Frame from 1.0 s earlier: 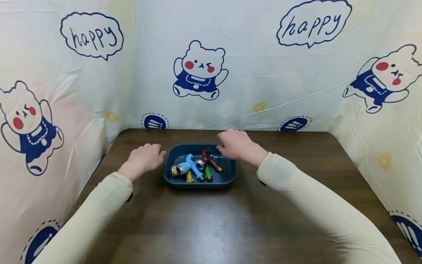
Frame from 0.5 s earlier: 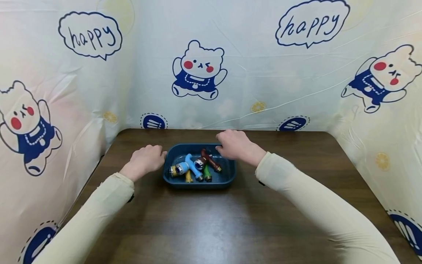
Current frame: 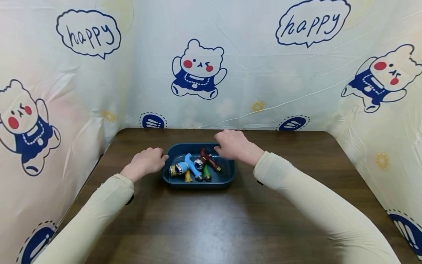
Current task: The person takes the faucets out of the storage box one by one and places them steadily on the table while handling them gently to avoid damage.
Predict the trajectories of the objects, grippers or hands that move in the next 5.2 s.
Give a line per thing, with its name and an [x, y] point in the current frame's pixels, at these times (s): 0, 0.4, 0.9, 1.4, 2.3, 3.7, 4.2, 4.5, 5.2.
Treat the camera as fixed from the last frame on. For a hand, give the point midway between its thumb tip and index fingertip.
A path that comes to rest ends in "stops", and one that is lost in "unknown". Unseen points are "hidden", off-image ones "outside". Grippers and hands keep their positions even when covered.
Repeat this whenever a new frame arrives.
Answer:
right hand: [211, 148] [210, 149] [209, 150] [209, 151] [208, 153] [206, 159] [203, 161] stops

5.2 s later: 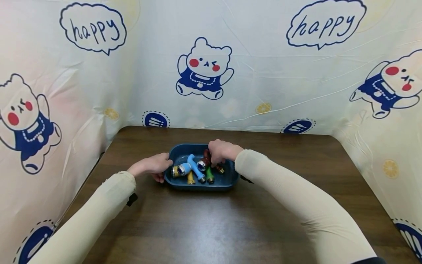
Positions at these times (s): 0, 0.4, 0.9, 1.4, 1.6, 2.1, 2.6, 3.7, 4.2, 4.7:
right hand: [206, 165] [206, 165] [207, 164] [207, 165] [207, 165] [209, 163] [209, 163] [212, 162] stops

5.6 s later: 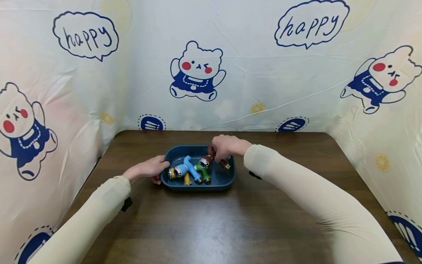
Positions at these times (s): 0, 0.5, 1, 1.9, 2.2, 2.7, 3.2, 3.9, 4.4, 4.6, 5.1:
dark red faucet: [216, 158] [217, 155] [220, 153] [226, 150] [229, 150] [231, 149] [235, 148] [240, 148] [243, 148] [246, 148] [248, 149]
right hand: [212, 161] [215, 158] [218, 157] [224, 154] [227, 154] [230, 152] [235, 150] [241, 152] [243, 152] [245, 152] [247, 153]

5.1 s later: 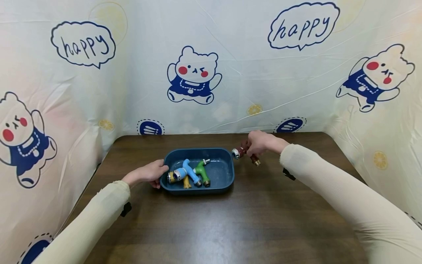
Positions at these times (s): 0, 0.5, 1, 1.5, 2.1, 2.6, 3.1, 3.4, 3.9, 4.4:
dark red faucet: [247, 150] [249, 150] [250, 151] [252, 153] [253, 153] [256, 154] [258, 154] [259, 154] stops
right hand: [246, 155] [247, 155] [250, 156] [251, 158] [251, 159] [254, 160] [257, 159] stops

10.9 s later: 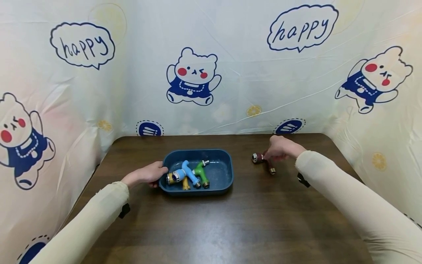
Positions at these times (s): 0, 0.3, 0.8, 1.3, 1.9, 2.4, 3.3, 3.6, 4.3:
right hand: [264, 159] [260, 160] [259, 158] [258, 158] [255, 157] [251, 157] [243, 155] [241, 153] [235, 153]

